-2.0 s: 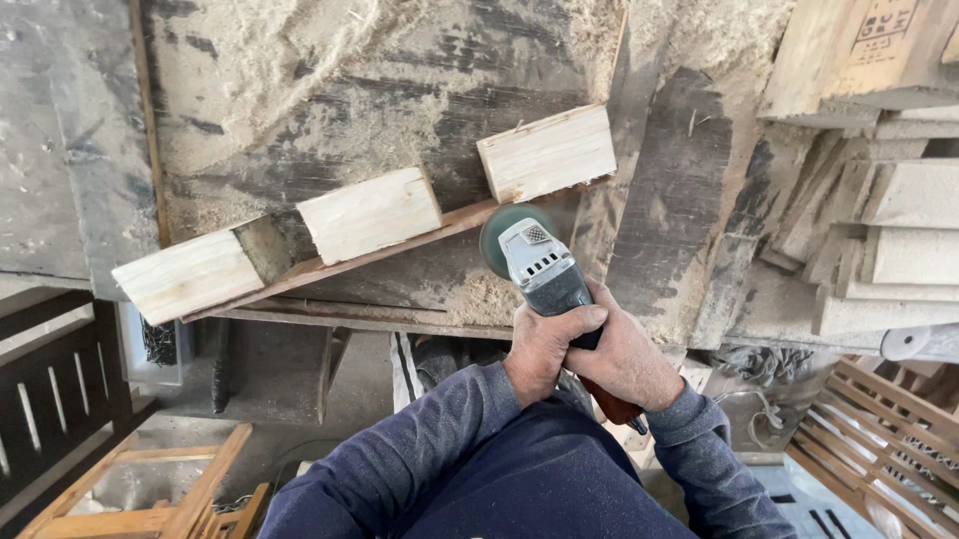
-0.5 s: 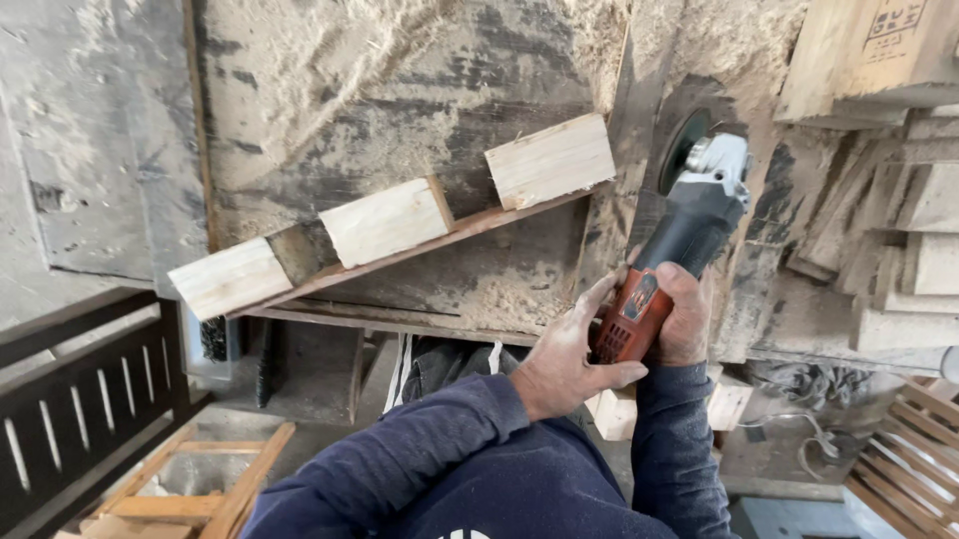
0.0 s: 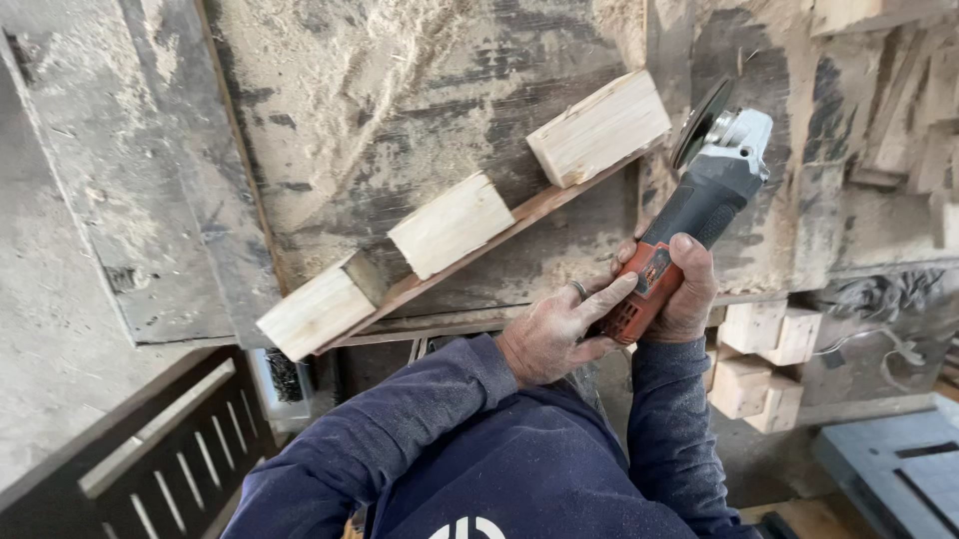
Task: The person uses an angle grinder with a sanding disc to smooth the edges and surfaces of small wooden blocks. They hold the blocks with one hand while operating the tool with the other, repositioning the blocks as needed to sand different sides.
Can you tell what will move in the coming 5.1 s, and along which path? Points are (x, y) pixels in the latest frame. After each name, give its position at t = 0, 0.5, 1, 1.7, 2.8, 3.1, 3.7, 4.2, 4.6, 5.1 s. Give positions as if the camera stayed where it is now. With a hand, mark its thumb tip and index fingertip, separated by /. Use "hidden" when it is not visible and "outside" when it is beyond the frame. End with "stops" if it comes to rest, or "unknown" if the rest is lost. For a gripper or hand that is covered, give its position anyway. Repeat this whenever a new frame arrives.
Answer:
orange and black angle grinder: (691, 222) (679, 280) (681, 283) (706, 367) (658, 359) (665, 359) (612, 375) (601, 368) (601, 355) (604, 357)
wooden slat with three attached blocks: (456, 232) (471, 228) (489, 227) (544, 149) (570, 157) (570, 157) (524, 147) (535, 132) (533, 117) (533, 110)
left hand: (613, 353)/(635, 274) (492, 218)/(460, 145) (527, 250)/(479, 172) (491, 202)/(560, 128) (554, 398)/(614, 360) (566, 408)/(604, 404) (679, 226)/(642, 217) (671, 224)/(628, 223) (664, 217)/(624, 215) (664, 215)/(625, 213)
right hand: (684, 244)/(649, 233) (662, 304)/(635, 279) (665, 311)/(649, 282) (696, 388)/(692, 350) (662, 364)/(641, 344) (669, 363)/(649, 344) (615, 386)/(603, 353) (605, 370)/(593, 339) (603, 354)/(592, 334) (609, 356)/(597, 330)

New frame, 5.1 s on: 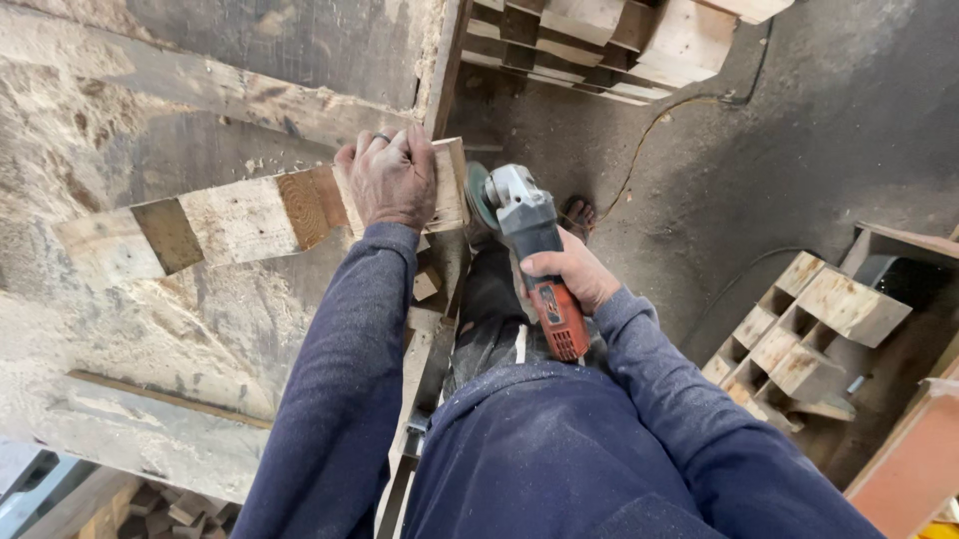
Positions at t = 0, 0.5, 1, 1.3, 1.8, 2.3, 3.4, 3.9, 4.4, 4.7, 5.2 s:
orange and black angle grinder: (541, 259) (535, 244) (530, 262) (527, 247) (527, 237) (525, 241) (525, 260) (522, 257) (521, 230) (526, 260) (525, 271)
right hand: (529, 260)/(521, 241) (524, 248)/(520, 235) (517, 268)/(518, 246) (514, 253)/(512, 234) (511, 238)/(513, 224) (514, 242)/(506, 224) (515, 263)/(512, 249) (508, 258)/(508, 245) (512, 236)/(511, 234) (516, 265)/(516, 252) (514, 273)/(509, 248)

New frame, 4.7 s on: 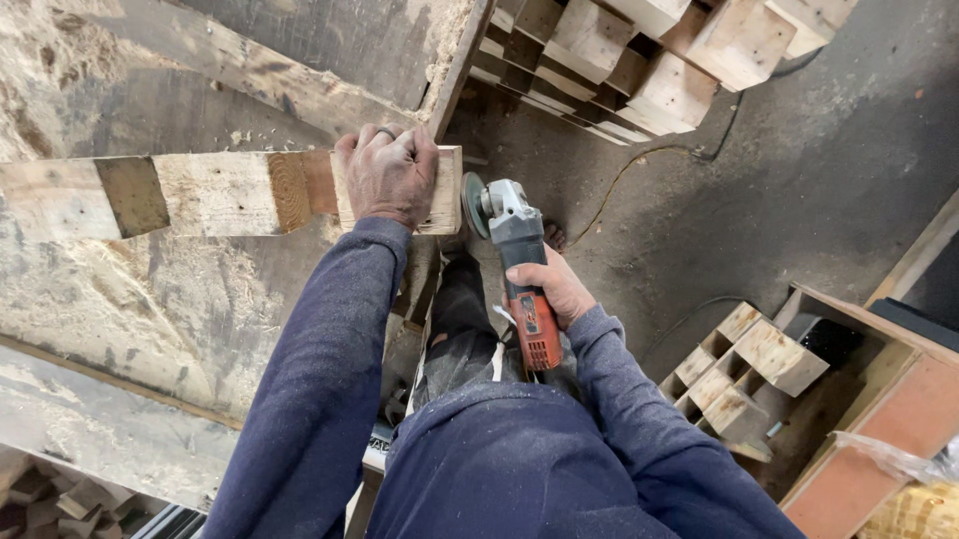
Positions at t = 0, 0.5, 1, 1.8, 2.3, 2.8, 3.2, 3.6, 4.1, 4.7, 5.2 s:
orange and black angle grinder: (524, 271) (524, 283) (527, 298) (536, 292) (531, 289) (536, 298) (534, 289) (529, 275) (535, 261) (596, 293) (556, 297)
wooden slat with three attached blocks: (232, 193) (235, 199) (240, 187) (243, 200) (246, 194) (249, 199) (250, 205) (248, 195) (251, 211) (281, 221) (300, 204)
left hand: (424, 136)/(420, 156) (426, 129)/(417, 155) (434, 119)/(425, 144) (432, 123)/(424, 149) (434, 135)/(424, 166) (434, 131)/(426, 158) (433, 140)/(427, 165) (436, 145)/(429, 167) (440, 149)/(432, 169) (443, 220)/(426, 187) (361, 246)/(354, 162)
right hand: (515, 276)/(514, 261) (514, 285)/(509, 257) (515, 308)/(511, 286) (524, 293)/(520, 275) (523, 292)/(518, 279) (524, 307)/(524, 280) (521, 298)/(521, 274) (516, 288)/(516, 261) (523, 261)/(519, 255) (598, 299)/(584, 290) (556, 307)/(539, 291)

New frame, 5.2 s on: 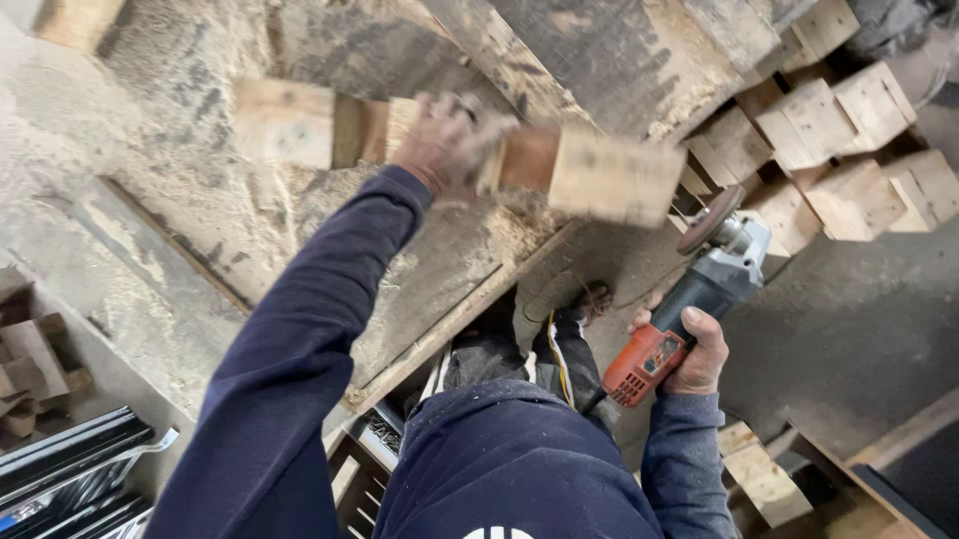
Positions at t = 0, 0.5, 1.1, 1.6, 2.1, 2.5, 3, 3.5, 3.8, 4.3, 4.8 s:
orange and black angle grinder: (683, 307) (681, 314) (643, 307) (621, 299) (619, 307) (618, 302) (620, 307) (618, 306) (614, 297) (611, 282) (602, 294)
wooden slat with three attached blocks: (437, 147) (381, 120) (356, 131) (388, 147) (390, 145) (392, 141) (395, 139) (391, 133) (389, 131) (380, 124) (378, 131)
left hand: (481, 206)/(508, 121) (362, 73)/(312, 106) (532, 218)/(559, 131) (585, 169)/(561, 104) (581, 121)/(554, 126) (583, 122)/(555, 127) (585, 124)/(554, 132) (581, 122)/(551, 132) (578, 121)/(550, 129) (568, 119)/(541, 134) (565, 122)/(540, 135)
right hand: (688, 316)/(660, 296) (685, 315)/(657, 303) (642, 311)/(621, 299) (620, 305)/(609, 279) (613, 307)/(606, 284) (611, 302)/(605, 289) (613, 310)/(605, 288) (613, 306)/(606, 286) (610, 296)/(602, 280) (608, 285)/(596, 272) (598, 294)/(589, 275)

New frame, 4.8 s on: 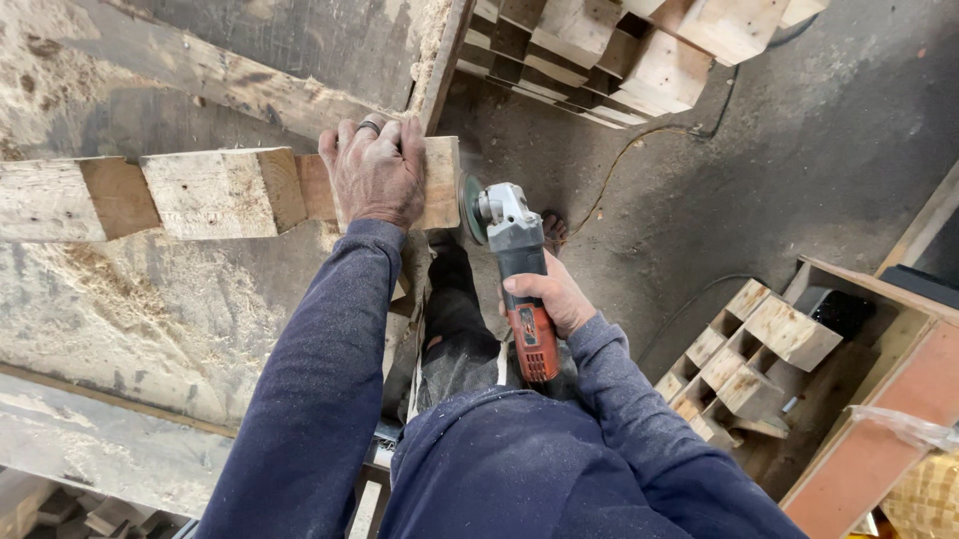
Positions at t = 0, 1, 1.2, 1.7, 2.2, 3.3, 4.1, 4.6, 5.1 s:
orange and black angle grinder: (523, 279) (522, 257) (522, 245) (525, 249) (527, 254) (527, 275) (527, 290) (526, 255) (528, 234)
right hand: (512, 281)/(511, 261) (513, 259)/(511, 241) (512, 248)/(512, 236) (511, 247)/(510, 239) (517, 253)/(512, 244) (514, 279)/(515, 250) (514, 295)/(513, 266) (520, 260)/(516, 243) (519, 244)/(515, 236)

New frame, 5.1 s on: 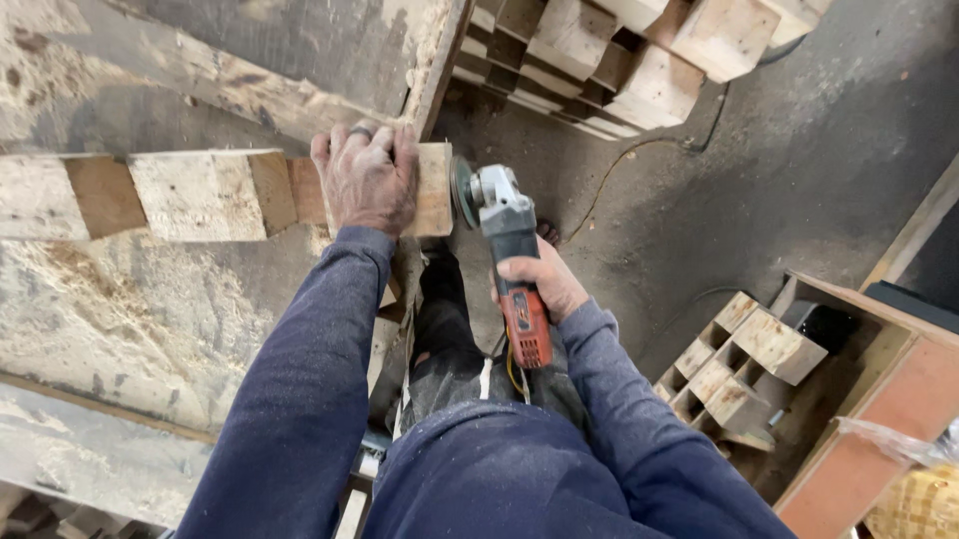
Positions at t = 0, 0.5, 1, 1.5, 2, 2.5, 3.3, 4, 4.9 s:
orange and black angle grinder: (514, 262) (518, 284) (519, 291) (519, 280) (516, 315) (515, 298) (519, 300) (554, 349) (465, 309)
wooden slat with three attached blocks: (211, 195) (212, 200) (219, 191) (227, 183) (225, 193) (214, 190) (222, 202) (271, 218) (172, 161)
left hand: (406, 130)/(396, 150) (411, 132)/(399, 152) (417, 136)/(404, 153) (423, 134)/(410, 149) (421, 133)/(407, 149) (417, 135)/(403, 152) (420, 143)/(410, 159) (226, 217)/(118, 200) (203, 170)/(80, 104)
right hand: (505, 273)/(501, 263) (506, 284)/(504, 267) (508, 289)/(507, 275) (510, 289)/(507, 278) (506, 319)/(504, 301) (503, 302)/(503, 288) (507, 301)/(507, 286) (557, 361)/(541, 340) (453, 319)/(454, 295)

